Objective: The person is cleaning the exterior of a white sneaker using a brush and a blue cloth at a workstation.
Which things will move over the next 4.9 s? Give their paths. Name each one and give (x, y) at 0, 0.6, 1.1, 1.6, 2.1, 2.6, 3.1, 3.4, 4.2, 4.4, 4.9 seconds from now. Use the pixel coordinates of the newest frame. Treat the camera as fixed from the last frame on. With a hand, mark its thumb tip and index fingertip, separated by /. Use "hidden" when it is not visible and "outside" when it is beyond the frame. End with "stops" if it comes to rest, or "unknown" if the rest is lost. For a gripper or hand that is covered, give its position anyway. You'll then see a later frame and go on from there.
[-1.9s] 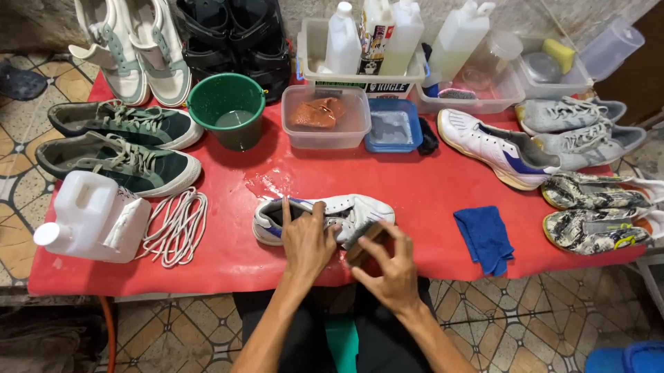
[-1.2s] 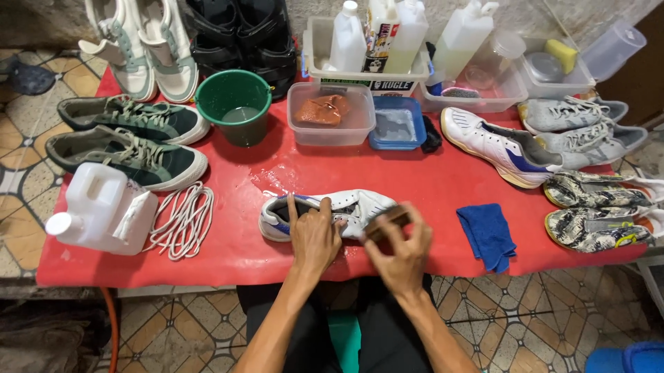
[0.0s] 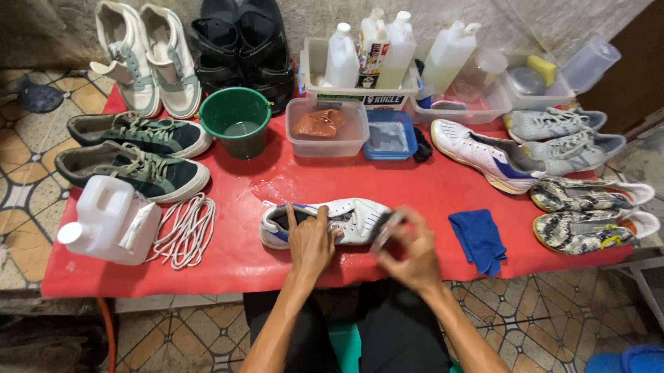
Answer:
wooden scrub brush: (388, 234) (439, 196) stops
blue cloth: (477, 239) (477, 239) (472, 234) (390, 207) (381, 214) (379, 212) (384, 219) (380, 210) (367, 200) (367, 203) (360, 244)
left hand: (341, 232)/(326, 213) (340, 233)/(327, 212) (340, 229)/(325, 212) (341, 231)/(327, 210) (340, 227)/(326, 210) (338, 228)/(328, 212) (343, 227)/(328, 214) (330, 212)/(316, 207) (335, 216)/(321, 204) (337, 217)/(322, 206) (331, 212)/(321, 207)
right hand: (376, 249)/(382, 224) (422, 206)/(454, 190) (476, 225)/(481, 218) (392, 217)/(392, 190) (358, 222)/(352, 193) (356, 228)/(354, 194) (392, 232)/(376, 212) (370, 230)/(368, 197) (362, 199)/(364, 209) (363, 207)/(368, 218) (342, 266)/(343, 227)

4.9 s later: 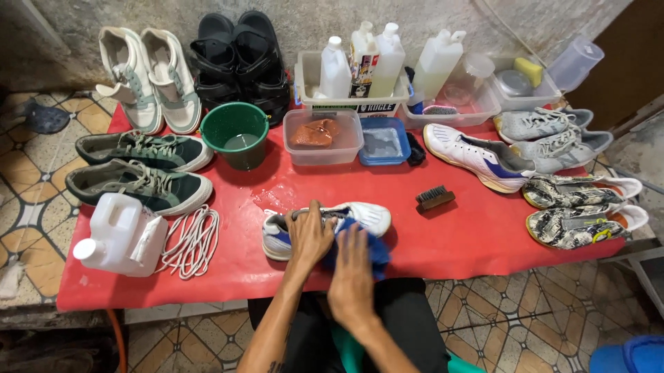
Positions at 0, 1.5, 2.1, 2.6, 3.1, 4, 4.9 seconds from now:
white sneaker with purple-blue trim: (327, 226) (330, 237) (343, 231) (343, 229) (346, 230) (419, 321) (363, 217)
blue cloth: (359, 249) (433, 244) (466, 232) (476, 235) stops
left hand: (330, 219)/(320, 214) (335, 240)/(325, 222) (315, 225)/(354, 205) (316, 277)/(305, 255) (350, 214)/(319, 196) (407, 302)/(416, 285) (345, 266)/(338, 215)
right hand: (343, 270)/(342, 233) (444, 226)/(448, 213) (463, 234)/(472, 218) (433, 271)/(427, 265) (408, 284)/(400, 278) (463, 288)/(458, 273) (379, 176)/(387, 185)

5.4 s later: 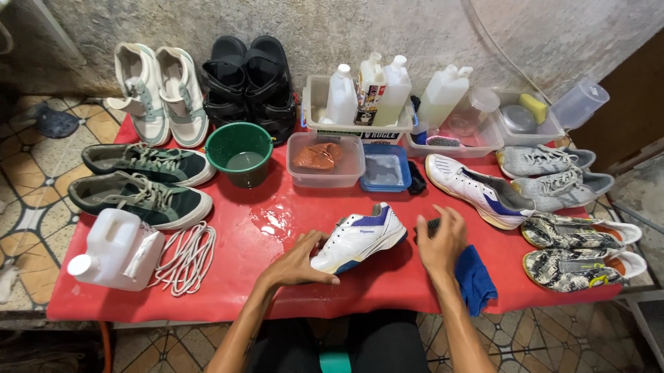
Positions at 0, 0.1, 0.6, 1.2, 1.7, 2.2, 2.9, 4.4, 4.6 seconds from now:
wooden scrub brush: (433, 227) (431, 228) (430, 206) (380, 168) (381, 166) (399, 172) (376, 222) (389, 256) (381, 256)
left hand: (334, 287)/(331, 246) (336, 289)/(333, 243) (339, 288)/(333, 244) (342, 286)/(335, 241) (342, 290)/(335, 244) (344, 293)/(335, 245) (346, 298)/(335, 254) (351, 309)/(343, 261) (352, 310)/(342, 261)
right hand: (421, 218)/(435, 205) (416, 233)/(443, 217) (419, 221)/(443, 202) (374, 178)/(380, 156) (371, 173)/(383, 155) (388, 185)/(407, 169) (369, 243)/(385, 214) (366, 262)/(395, 247) (362, 265)/(383, 250)

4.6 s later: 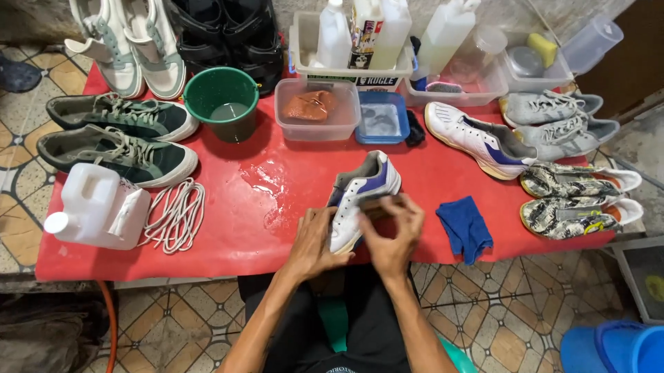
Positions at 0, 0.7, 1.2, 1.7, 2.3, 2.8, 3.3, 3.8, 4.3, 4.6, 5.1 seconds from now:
wooden scrub brush: (380, 206) (363, 215) (358, 212) (357, 208) (369, 202) (357, 221) (358, 229) (365, 226) (378, 207) (362, 208) (368, 205)
left hand: (349, 261)/(339, 214) (348, 256)/(338, 207) (351, 255)/(342, 198) stops
right hand: (359, 217)/(382, 201) (345, 231)/(365, 205) (342, 232)/(363, 206) (341, 231)/(361, 203) (355, 218)/(371, 196) (346, 243)/(350, 211) (346, 256)/(350, 222) (350, 248)/(362, 219) (358, 220)/(377, 203) (345, 229)/(361, 206) (350, 221)/(366, 198)

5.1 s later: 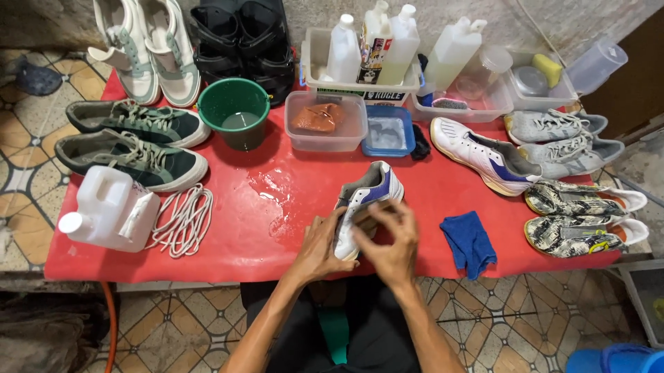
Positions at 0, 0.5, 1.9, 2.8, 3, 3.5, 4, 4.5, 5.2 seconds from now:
wooden scrub brush: (371, 217) (381, 212) (372, 219) (390, 213) (370, 230) (362, 240) (390, 222) (400, 213) (363, 224)
right hand: (353, 232)/(370, 210) (360, 223)/(380, 208) (353, 238)/(373, 215) (371, 231)/(381, 204) (356, 253)/(362, 223) (354, 272)/(356, 237) (372, 240)/(380, 216) (380, 228)/(397, 205) (347, 245)/(360, 216)

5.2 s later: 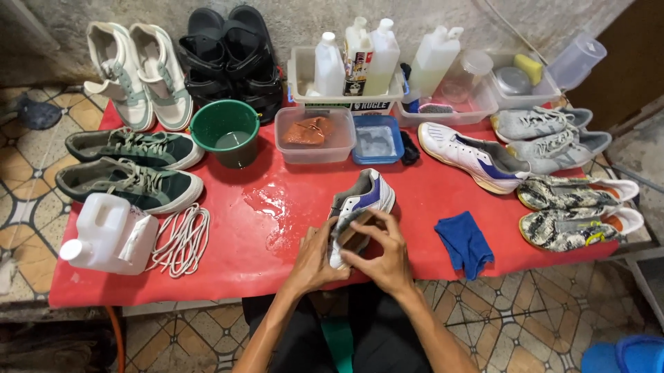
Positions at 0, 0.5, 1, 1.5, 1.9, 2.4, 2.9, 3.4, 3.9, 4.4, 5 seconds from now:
white sneaker with purple-blue trim: (360, 213) (358, 215) (357, 220) stops
wooden scrub brush: (355, 232) (371, 224) (381, 217) (378, 221) (353, 248) (340, 262) (353, 255) (370, 240) (373, 238) (367, 251) (349, 248)
left hand: (349, 274)/(337, 221) (353, 275)/(338, 220) (353, 282)/(340, 219) (348, 283)/(333, 244) (339, 288)/(337, 241) (329, 288)/(336, 240) (339, 291)/(335, 239) (330, 290)/(335, 239) (331, 290)/(335, 239) (337, 290)/(335, 239) (330, 293)/(337, 241)
right hand: (341, 253)/(351, 224) (351, 241)/(362, 221) (362, 233)/(376, 207) (357, 242)/(373, 209) (338, 274)/(339, 241) (329, 290)/(326, 256) (338, 276)/(336, 251) (353, 259)/(355, 235) (357, 261)/(366, 231) (353, 277)/(361, 244) (344, 271)/(341, 241)

